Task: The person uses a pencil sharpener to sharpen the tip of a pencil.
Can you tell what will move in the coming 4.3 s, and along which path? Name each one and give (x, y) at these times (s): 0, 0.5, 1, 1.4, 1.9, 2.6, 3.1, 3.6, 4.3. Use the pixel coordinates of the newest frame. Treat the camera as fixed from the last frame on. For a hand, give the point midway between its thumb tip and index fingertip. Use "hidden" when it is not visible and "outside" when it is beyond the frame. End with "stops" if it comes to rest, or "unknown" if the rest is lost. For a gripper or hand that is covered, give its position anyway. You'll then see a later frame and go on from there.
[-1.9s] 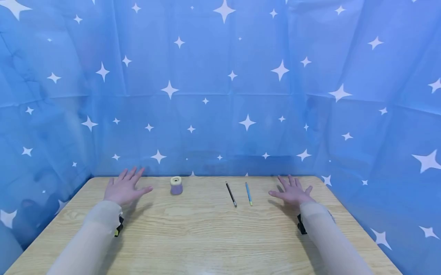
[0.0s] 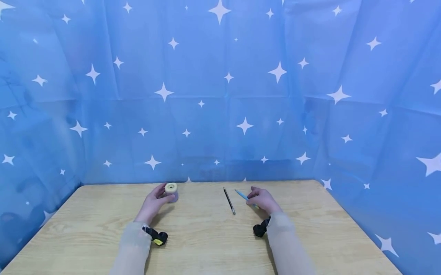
purple and yellow pencil sharpener: (172, 192) (172, 192) (171, 192) (171, 189) (180, 185) (188, 185) (193, 187) (196, 190) (198, 191)
light blue pencil: (246, 199) (244, 200) (245, 188) (244, 184) (239, 182) (227, 182) (221, 185) (218, 188) (218, 189)
left hand: (174, 189) (178, 191) (176, 189) (176, 187) (187, 185) (198, 186) (204, 188) (208, 192) (210, 192)
right hand: (253, 201) (253, 204) (253, 189) (253, 183) (248, 182) (234, 181) (229, 185) (224, 187) (224, 187)

